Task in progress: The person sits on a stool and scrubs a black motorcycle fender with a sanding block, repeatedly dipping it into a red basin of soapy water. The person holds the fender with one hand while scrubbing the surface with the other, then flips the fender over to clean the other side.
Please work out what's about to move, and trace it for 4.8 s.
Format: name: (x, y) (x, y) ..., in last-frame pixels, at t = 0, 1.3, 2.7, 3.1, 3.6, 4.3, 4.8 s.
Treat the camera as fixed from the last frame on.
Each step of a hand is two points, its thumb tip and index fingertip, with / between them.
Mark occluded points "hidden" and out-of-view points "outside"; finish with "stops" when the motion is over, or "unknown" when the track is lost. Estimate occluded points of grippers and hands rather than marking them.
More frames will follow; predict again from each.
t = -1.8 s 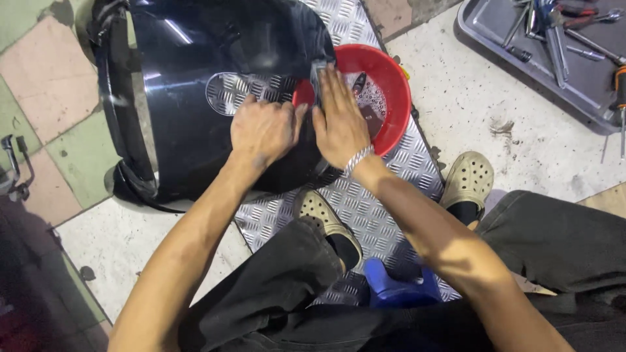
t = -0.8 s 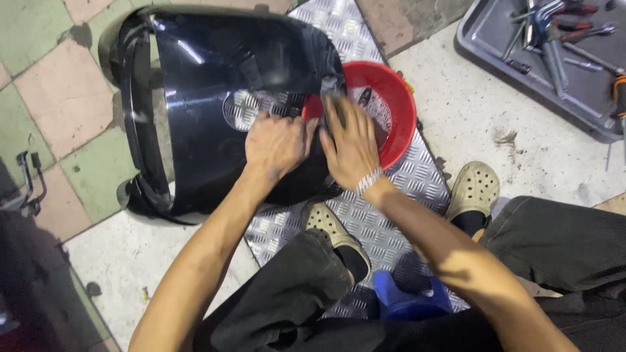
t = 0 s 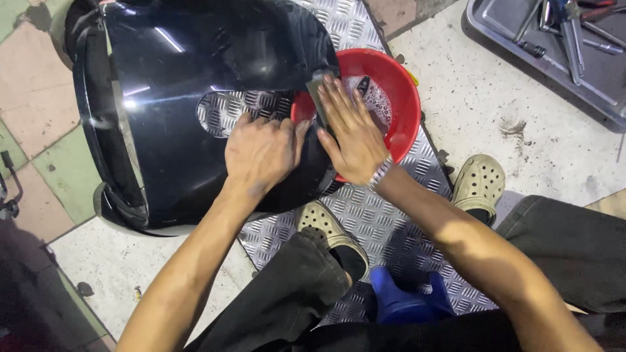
black motorcycle fender: (196, 88) (203, 87) (206, 93) (204, 95) (210, 98) (206, 97) (208, 91)
gray-green sanding block: (318, 96) (322, 97) (333, 123) (335, 144) (327, 101) (327, 108) (329, 119)
right hand: (319, 132)/(320, 92) (314, 139)/(320, 96) (317, 149)/(340, 109) (314, 169)/(338, 128) (313, 138)/(331, 96) (315, 140)/(324, 100) (321, 143)/(328, 101)

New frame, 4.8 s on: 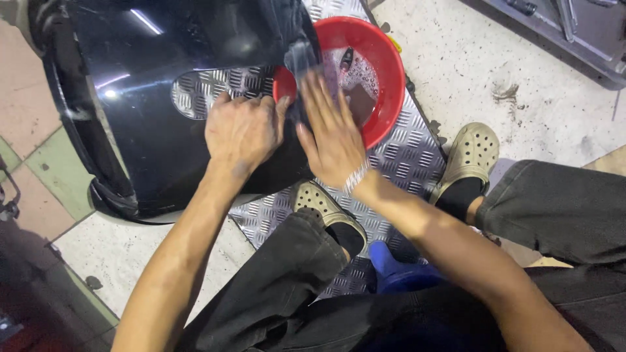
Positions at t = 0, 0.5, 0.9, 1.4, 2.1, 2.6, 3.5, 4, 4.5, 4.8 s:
black motorcycle fender: (172, 70) (170, 70) (169, 65) (165, 66) (167, 67) (171, 65) (173, 64) (170, 58) (160, 64) (162, 66)
gray-green sanding block: (305, 92) (292, 59) (293, 51) (296, 96) (295, 88) (302, 62) (303, 96) (304, 93) (309, 112) (312, 116)
right hand: (299, 118)/(303, 72) (296, 99)/(295, 53) (293, 93)/(292, 50) (296, 119)/(295, 77) (297, 114)/(297, 73) (297, 98)/(305, 56) (297, 122)/(302, 81) (296, 119)/(303, 76) (316, 109)/(327, 85) (310, 123)/(325, 102)

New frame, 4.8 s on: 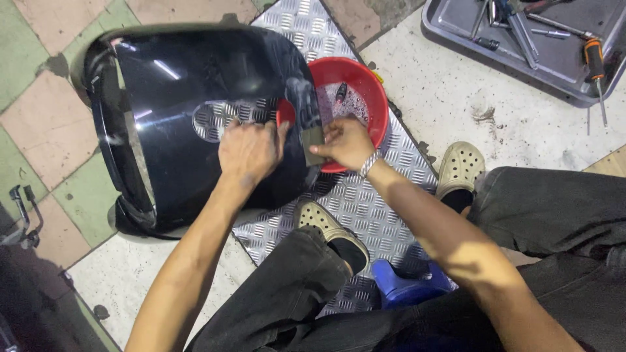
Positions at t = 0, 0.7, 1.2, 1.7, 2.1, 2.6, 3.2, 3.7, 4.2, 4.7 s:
black motorcycle fender: (194, 101) (194, 105) (198, 113) (206, 111) (208, 109) (208, 112) (204, 118) stops
gray-green sanding block: (314, 146) (313, 121) (313, 99) (321, 94) (314, 120) (302, 92) (278, 53) (302, 94) (292, 91) (282, 62)
left hand: (284, 126)/(267, 139) (285, 135)/(269, 147) (285, 144)/(272, 152) (284, 146)/(273, 151) (280, 150)/(274, 147) (284, 150)/(273, 149) (284, 153)/(273, 153) (284, 150)/(272, 151) (283, 145)/(272, 146) (283, 144)/(270, 149)
right hand: (312, 150)/(326, 134) (336, 118)/(341, 110) (318, 98)/(317, 87) (317, 107)/(316, 99) (300, 147)/(304, 117) (287, 121)/(291, 87) (259, 83)/(268, 48) (287, 130)/(294, 94) (284, 127)/(284, 89) (288, 120)/(293, 86)

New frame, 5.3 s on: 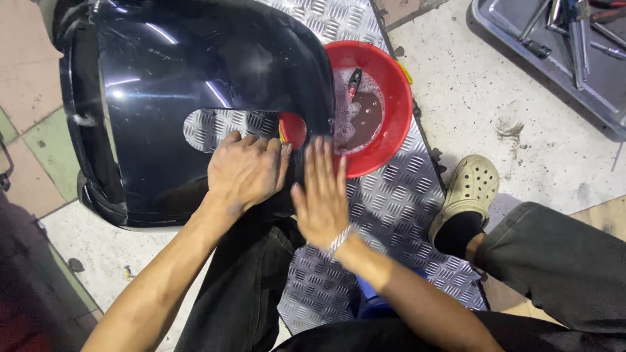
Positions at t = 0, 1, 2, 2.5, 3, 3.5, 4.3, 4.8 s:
black motorcycle fender: (188, 104) (182, 77) (180, 69) (180, 64) (183, 66) (184, 69) (184, 68) (190, 74)
gray-green sanding block: (315, 153) (326, 126) (308, 113) (294, 156) (321, 112) (313, 131) (313, 117) (321, 98)
left hand: (281, 163)/(268, 149) (261, 122)/(244, 124) (258, 110)/(241, 114) stops
right hand: (292, 181)/(308, 143) (299, 160)/(323, 118) (282, 143)/(306, 101) (268, 179)/(301, 136) (289, 146)/(324, 109) (285, 161)/(315, 118) (288, 146)/(313, 101) (288, 135)/(317, 92)

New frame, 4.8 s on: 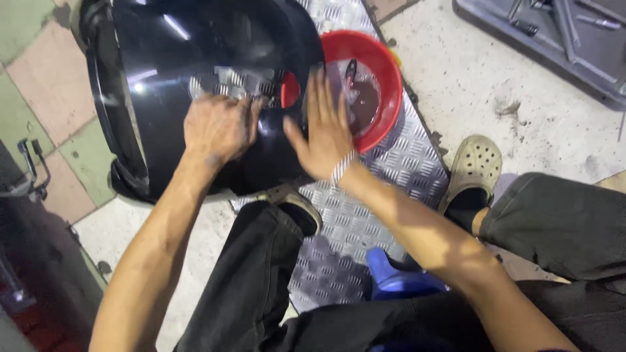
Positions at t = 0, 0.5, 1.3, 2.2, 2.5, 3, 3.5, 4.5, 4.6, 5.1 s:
gray-green sanding block: (313, 84) (316, 78) (320, 78) (342, 78) (321, 75) (321, 107) (320, 79) (312, 111) (314, 97) (314, 111)
left hand: (255, 104)/(242, 110) (257, 95)/(242, 105) (257, 99)/(241, 110) (256, 98)/(240, 112) (252, 98)/(236, 111) (254, 100)/(240, 113) (256, 105)/(241, 113) (269, 105)/(251, 106) stops
right hand: (285, 123)/(310, 79) (291, 113)/(319, 70) (312, 96)/(338, 58) (343, 81)/(346, 66) (319, 71)/(324, 46) (315, 99)/(323, 80) (281, 126)/(316, 88) (279, 157)/(308, 110) (279, 146)/(310, 100) (280, 156)/(310, 109)

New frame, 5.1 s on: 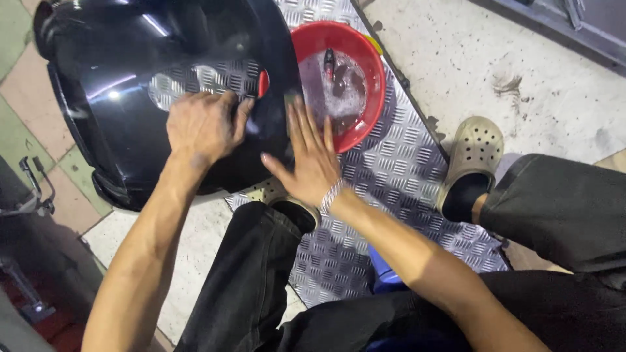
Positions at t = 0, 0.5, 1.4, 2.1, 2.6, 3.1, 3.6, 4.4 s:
black motorcycle fender: (156, 70) (158, 68) (152, 63) (154, 73) (152, 72) (154, 78) (148, 64) (146, 24)
gray-green sanding block: (293, 108) (291, 114) (288, 112) (283, 93) (290, 105) (294, 82) (295, 110) (292, 107)
left hand: (245, 105)/(227, 107) (242, 103)/(225, 106) (242, 105)/(226, 107) (241, 108)/(226, 108) (243, 110)/(228, 111) (246, 109)/(229, 108) (242, 102)/(227, 101) (249, 64)/(225, 65)
right hand: (263, 158)/(289, 105) (262, 158)/(286, 104) (257, 163)/(281, 104) (254, 148)/(279, 93) (264, 146)/(287, 97) (269, 125)/(291, 78) (267, 149)/(293, 104) (266, 148)/(288, 103)

